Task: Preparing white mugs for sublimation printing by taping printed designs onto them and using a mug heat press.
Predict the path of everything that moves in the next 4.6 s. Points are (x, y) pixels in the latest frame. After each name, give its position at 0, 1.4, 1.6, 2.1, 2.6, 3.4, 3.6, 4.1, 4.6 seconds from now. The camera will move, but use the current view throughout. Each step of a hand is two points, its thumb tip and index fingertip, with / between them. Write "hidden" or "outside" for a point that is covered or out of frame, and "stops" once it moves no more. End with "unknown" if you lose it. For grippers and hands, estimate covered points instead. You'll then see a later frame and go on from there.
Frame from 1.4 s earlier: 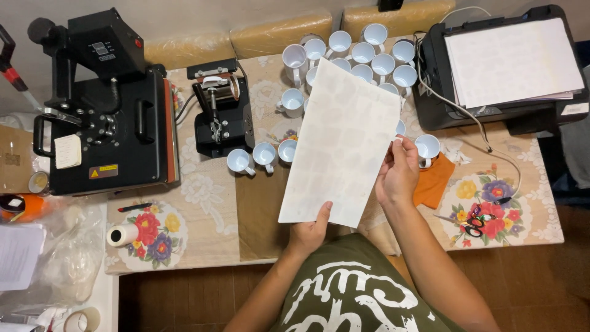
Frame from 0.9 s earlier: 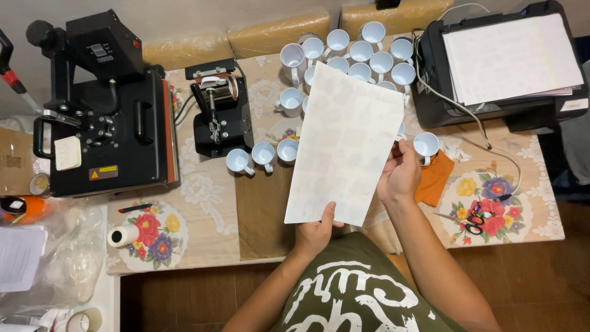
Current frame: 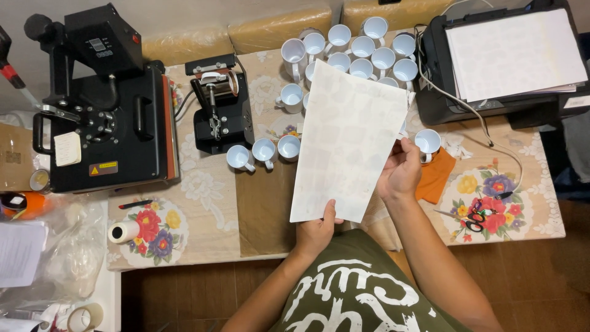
white printed transfer sheet: (348, 145) (354, 146) (357, 147) (354, 148) (337, 144) (331, 143) (330, 143) (319, 138) (325, 122)
left hand: (335, 201)/(338, 206) (339, 205)/(341, 207) (346, 211)/(338, 203) (337, 203)/(340, 215) (318, 202)/(320, 209) (314, 199)/(318, 206) (315, 199)/(318, 207) (310, 192)/(313, 194) (299, 200)/(294, 178)
right hand: (406, 140)/(399, 139) (414, 137)/(400, 134) (414, 134)/(400, 139) (401, 137)/(400, 142) (388, 138)/(388, 145) (383, 139)/(385, 148) (386, 137)/(384, 150) (379, 147)/(368, 147) (366, 155)/(363, 152)

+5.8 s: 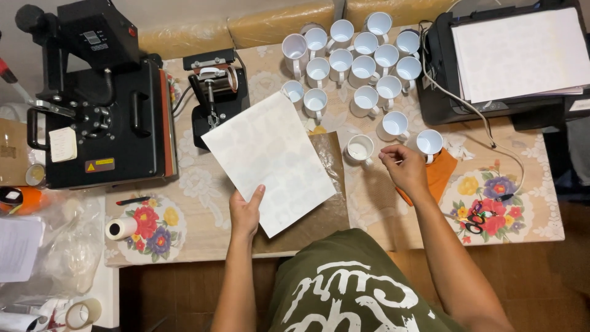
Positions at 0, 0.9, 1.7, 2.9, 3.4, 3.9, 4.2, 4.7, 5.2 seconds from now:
white printed transfer sheet: (271, 163) (268, 173) (266, 172) (272, 168) (273, 168) (295, 181) (315, 193) stops
small white tape strip: hidden hidden hidden (359, 150) (357, 146) (358, 142) (353, 149) (333, 180) (326, 191)
left hand: (263, 184)/(260, 181) (260, 195)/(257, 192) (258, 196)/(252, 190) (264, 189)/(258, 183) (266, 190)/(260, 182) (284, 195)/(278, 191) (300, 201)/(283, 194) (326, 190)/(325, 183) (321, 195)/(321, 195)
right hand: (381, 156)/(383, 150) (352, 165)/(358, 159) (354, 169)/(357, 162) (359, 156)/(356, 148) (360, 154)/(359, 151) (360, 143)/(363, 137) (355, 148)/(356, 142) (336, 181)/(338, 169) (329, 193)/(329, 179)

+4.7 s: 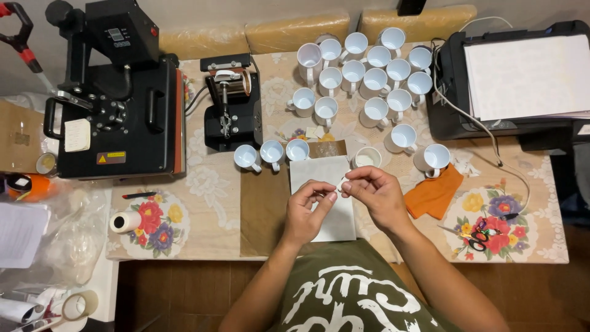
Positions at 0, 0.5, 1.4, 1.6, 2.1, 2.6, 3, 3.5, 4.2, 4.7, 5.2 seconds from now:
white printed transfer sheet: (323, 197) (323, 197) (323, 197) (323, 197) (323, 197) (323, 197) (323, 197) (323, 197) (321, 198) (324, 202) (309, 189)
small white tape strip: (342, 184) (335, 195) (325, 205) (328, 208) (379, 204) (421, 211) (435, 210) (490, 172) (479, 176) (411, 201) (369, 193)
left hand: (336, 194)/(335, 188) (330, 199)/(330, 199) (321, 210)/(322, 212) (324, 214)/(324, 216) (349, 207)/(348, 211) (406, 207)/(405, 206) (430, 207)/(428, 206) (350, 194)/(347, 191) (308, 199)/(286, 201) (306, 196)/(300, 193) (282, 185)/(281, 181)
right hand: (345, 186)/(347, 174) (338, 197)/(339, 183) (323, 219)/(325, 207) (323, 224)/(327, 210) (404, 202)/(389, 202) (446, 212)/(418, 205) (462, 208)/(434, 212) (503, 171)/(491, 176) (490, 176)/(484, 176) (421, 200)/(417, 198) (378, 189)/(373, 185)

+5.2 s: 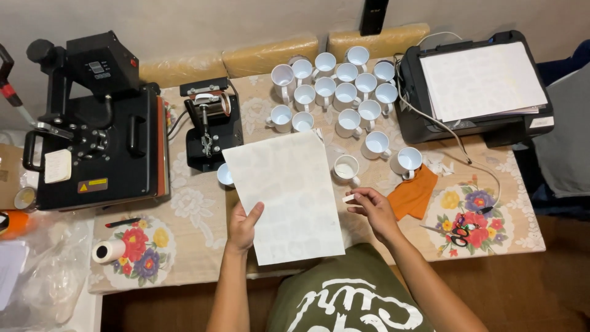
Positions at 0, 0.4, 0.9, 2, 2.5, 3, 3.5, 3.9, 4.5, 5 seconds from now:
white printed transfer sheet: (288, 197) (279, 175) (278, 168) (299, 167) (311, 163) (312, 163) (312, 162) (308, 161) (309, 161) (315, 163)
small white tape strip: (348, 198) (342, 186) (344, 187) (362, 186) (366, 182) (374, 183) (376, 179) (372, 181) hidden hidden
left hand: (261, 196)/(261, 192) (248, 181)/(248, 173) (246, 177)/(246, 167) (273, 178)/(274, 179) (286, 175)/(285, 187) (288, 174)/(288, 185) (290, 173)/(291, 183) (288, 173)/(291, 180) (289, 175)/(291, 177) (292, 177)/(293, 183)
right hand: (356, 194)/(352, 190) (351, 184)/(344, 179) (352, 183)/(347, 178) (370, 185)/(365, 176) (372, 185)/(365, 177) (368, 192)/(370, 170) (370, 185)/(379, 177) (373, 184)/(379, 177) (374, 183)/(373, 176) (372, 186)/(382, 183)

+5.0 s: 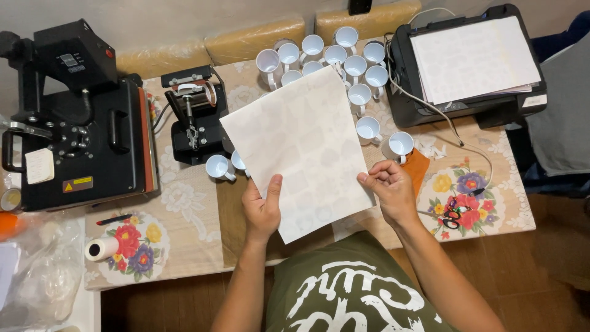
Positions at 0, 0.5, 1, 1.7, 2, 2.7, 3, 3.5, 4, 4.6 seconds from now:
white printed transfer sheet: (301, 154) (295, 153) (300, 158) (320, 188) (314, 191) (301, 202) (281, 183) (295, 174) (323, 169) (327, 155)
left hand: (277, 170)/(278, 176) (271, 169)/(273, 170) (272, 172)/(274, 172) (287, 192)/(286, 198) (282, 194)/(282, 201) (263, 199)/(262, 206) (249, 192)/(251, 194) (255, 189)/(250, 179) (267, 178)/(262, 174) (271, 173)/(266, 169)
right hand: (362, 174)/(372, 171) (361, 178)/(371, 165) (365, 173)/(368, 158) (386, 120)/(376, 126) (381, 121)/(367, 128) (376, 136)/(364, 147) (358, 162)/(341, 154) (353, 193)/(352, 196) (378, 189)/(381, 181) (363, 190)/(361, 188)

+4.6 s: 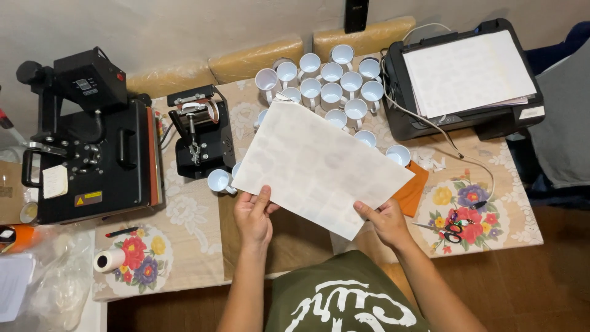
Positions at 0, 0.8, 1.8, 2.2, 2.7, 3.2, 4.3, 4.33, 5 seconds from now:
white printed transfer sheet: (319, 168) (326, 168) (323, 175) (316, 196) (310, 193) (301, 163) (338, 150) stops
left hand: (264, 186)/(261, 183) (272, 193)/(265, 190) (272, 211)/(258, 189) (262, 210)/(261, 196) (263, 200)/(265, 199) (247, 185)/(244, 175) (270, 195)/(275, 200) (270, 195)/(275, 200) (298, 214)/(297, 218)
right hand: (355, 203)/(354, 200) (368, 199)/(368, 196) (367, 195)/(367, 187) (361, 202)/(362, 199) (359, 177)/(362, 185) (368, 185)/(370, 180) (360, 173)/(363, 169) (358, 176)/(362, 171) (365, 161)/(376, 150)

